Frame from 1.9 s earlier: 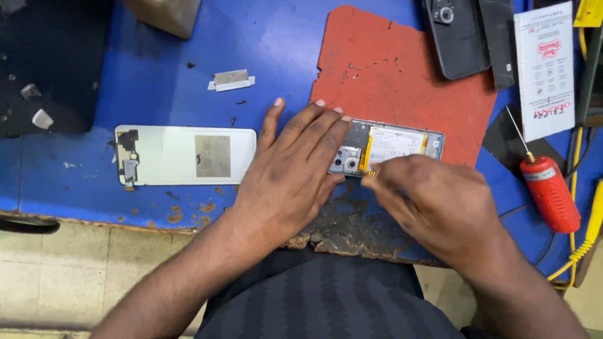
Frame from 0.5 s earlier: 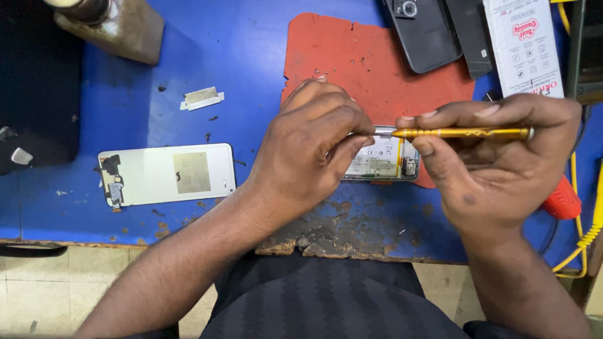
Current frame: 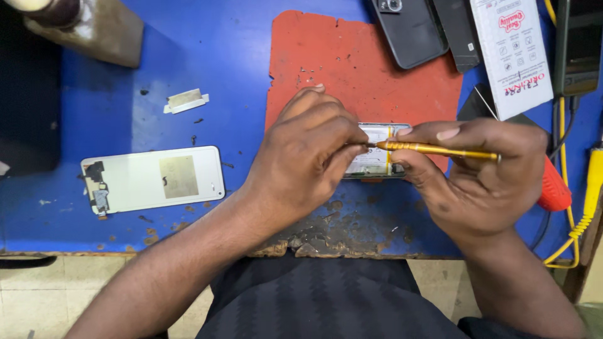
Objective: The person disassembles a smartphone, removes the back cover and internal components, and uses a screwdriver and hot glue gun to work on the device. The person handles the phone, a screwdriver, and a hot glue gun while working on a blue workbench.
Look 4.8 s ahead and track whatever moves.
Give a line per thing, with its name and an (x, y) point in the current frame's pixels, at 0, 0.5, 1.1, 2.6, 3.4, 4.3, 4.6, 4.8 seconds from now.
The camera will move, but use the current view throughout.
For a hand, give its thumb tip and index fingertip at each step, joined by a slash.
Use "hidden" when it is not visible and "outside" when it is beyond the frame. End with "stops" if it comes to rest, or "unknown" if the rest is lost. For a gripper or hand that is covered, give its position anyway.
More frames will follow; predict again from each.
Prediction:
gold precision screwdriver: (433, 150) (451, 148) (456, 150) (405, 162) (407, 162) (477, 137) (468, 149) (463, 148)
left hand: (361, 155)/(362, 134) (348, 191)/(357, 123) (356, 196)/(377, 136) (367, 186)/(375, 148) (364, 184)/(376, 145) (358, 188)/(372, 149) stops
right hand: (403, 153)/(462, 126) (428, 147)/(470, 130) (431, 147)/(465, 135) (401, 170)/(429, 154) (405, 176)/(424, 162) (455, 139)/(508, 127) (444, 150)/(494, 138) (441, 149)/(490, 137)

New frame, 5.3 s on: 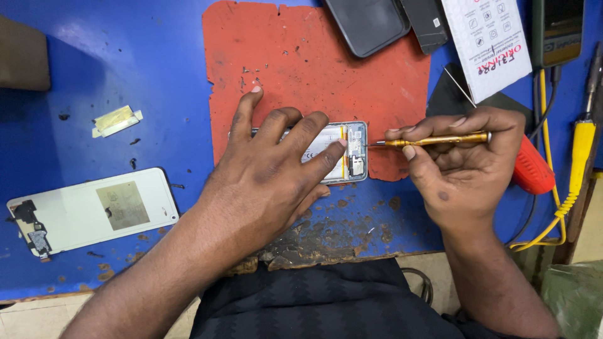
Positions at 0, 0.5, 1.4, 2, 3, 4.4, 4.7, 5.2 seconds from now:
gold precision screwdriver: (433, 140) (414, 151) (431, 154) (446, 156) (430, 176) (402, 177) (436, 165) (410, 150)
left hand: (321, 193)/(335, 147) (321, 196)/(334, 148) (234, 65)/(234, 59) (337, 155)/(332, 145) (341, 165)/(333, 153) (338, 164)/(323, 156) (355, 196)/(341, 126) (331, 198)/(323, 123)
right hand: (411, 142)/(459, 125) (390, 148)/(435, 133) (381, 159)/(398, 145) (415, 152)/(481, 129) (401, 176)/(468, 162) (385, 183)/(432, 171) (403, 166)/(467, 143) (387, 147)/(425, 136)

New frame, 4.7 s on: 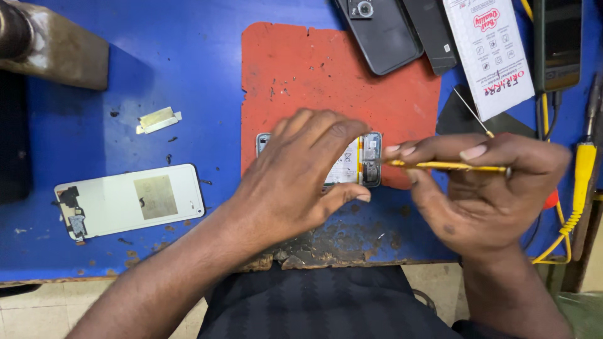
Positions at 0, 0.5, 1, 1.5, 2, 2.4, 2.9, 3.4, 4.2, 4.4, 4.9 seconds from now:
gold precision screwdriver: (443, 166) (418, 156) (390, 153) (386, 152) (396, 147) (410, 136) (440, 171) (414, 176) (420, 178) (422, 178) (425, 179)
left hand: (367, 197)/(356, 132) (345, 201)/(339, 131) (346, 200)/(343, 129) (283, 78)/(287, 79) (267, 80)/(268, 72) (342, 137)/(327, 131) (347, 153)/(343, 143) (348, 156)/(338, 148) (336, 193)/(350, 135) stops
right hand: (413, 168)/(470, 146) (397, 154)/(432, 142) (392, 161)/(416, 144) (384, 154)/(409, 138) (380, 152)/(391, 133) (389, 142)/(407, 107) (414, 169)/(477, 154) (386, 176)/(440, 166) (394, 197)/(412, 198) (392, 192)/(411, 188) (406, 187)/(442, 161)

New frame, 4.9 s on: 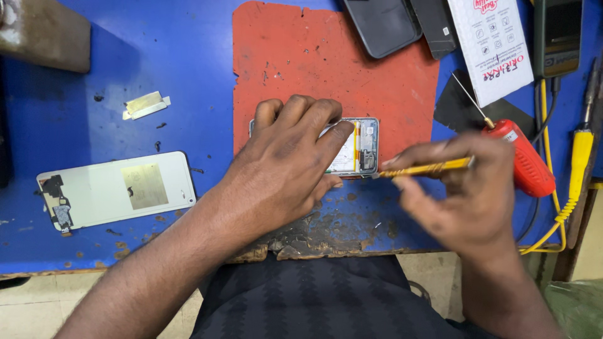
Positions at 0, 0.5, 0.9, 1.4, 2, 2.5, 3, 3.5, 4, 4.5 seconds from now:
gold precision screwdriver: (424, 169) (420, 144) (420, 144) (420, 144) (421, 143) (421, 143) hidden hidden hidden (409, 176)
left hand: (332, 187)/(347, 124) (333, 187)/(347, 123) (334, 188)/(346, 124) (334, 189)/(346, 125) (334, 187)/(346, 123) (333, 188)/(345, 124) (330, 175)/(341, 117) (279, 59)/(281, 53) (277, 64)/(281, 54) (327, 123)/(325, 95)
right hand: (404, 177)/(442, 150) (407, 152)/(438, 116) (407, 150)/(437, 116) (407, 151)/(436, 117) (408, 150)/(438, 118) (407, 150)/(439, 117) (381, 195)/(401, 185) (383, 201)/(395, 190) (383, 192)/(387, 178) (387, 178)/(414, 152)

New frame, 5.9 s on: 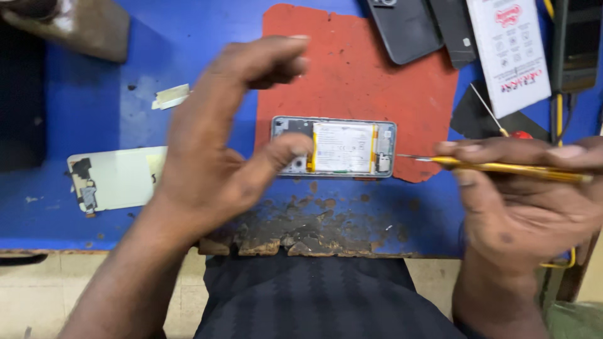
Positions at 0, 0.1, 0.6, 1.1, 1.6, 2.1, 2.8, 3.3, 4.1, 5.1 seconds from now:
gold precision screwdriver: (499, 168) (508, 163) (491, 161) (367, 160) (357, 158) (352, 155) (345, 151) (341, 151) (461, 128) hidden
detached phone display panel: (139, 178) (139, 178) (139, 178) (139, 178) (139, 178) (139, 178) (139, 178) (139, 178) (139, 178) (67, 156)
left hand: (316, 148)/(294, 56) (284, 156)/(266, 69) (301, 188)/(300, 115) (300, 189)/(310, 149) (300, 188)/(310, 150) (290, 190)/(310, 146) (287, 193)/(311, 148) (287, 194)/(308, 146) (213, 199)/(196, 151) (21, 139)/(29, 128)
right hand: (471, 160)/(519, 146) (481, 156)/(490, 153) (461, 153)/(502, 134) (351, 160)/(375, 147) (347, 161)/(364, 157) (348, 167)/(361, 165) (332, 159)/(343, 145) (337, 160)/(348, 152) (455, 132)/(465, 128) (352, 182)/(349, 125)

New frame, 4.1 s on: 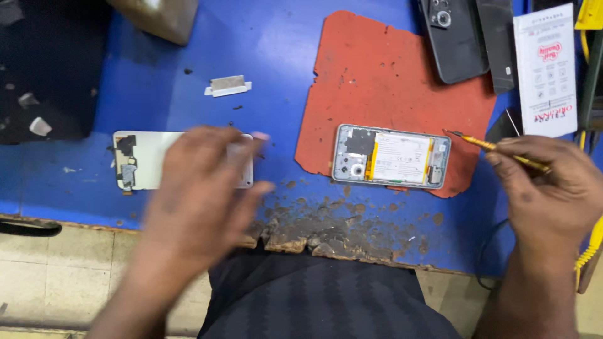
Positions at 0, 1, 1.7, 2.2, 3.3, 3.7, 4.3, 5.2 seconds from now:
opened smartphone with exposed battery: (391, 157) (378, 155) (384, 159) (404, 140) (417, 148) (420, 137) (419, 143) (393, 140)
gold precision screwdriver: (499, 151) hidden (479, 147) stops
detached phone display panel: (184, 160) (143, 132) (168, 169) (163, 174) stops
left hand: (263, 191)/(257, 143) (107, 111)/(117, 101) (177, 132)/(172, 115) (314, 139)/(305, 86) (404, 118)/(415, 66) (413, 109)/(420, 74) (415, 117)/(426, 84) (340, 128)/(344, 82)
right hand: (494, 153)/(506, 151) (392, 190)/(399, 136) (398, 179)/(395, 147) (417, 151)/(428, 133) (434, 175)/(475, 107) (427, 170)/(464, 115) (421, 175)/(442, 132) (405, 180)/(400, 154)

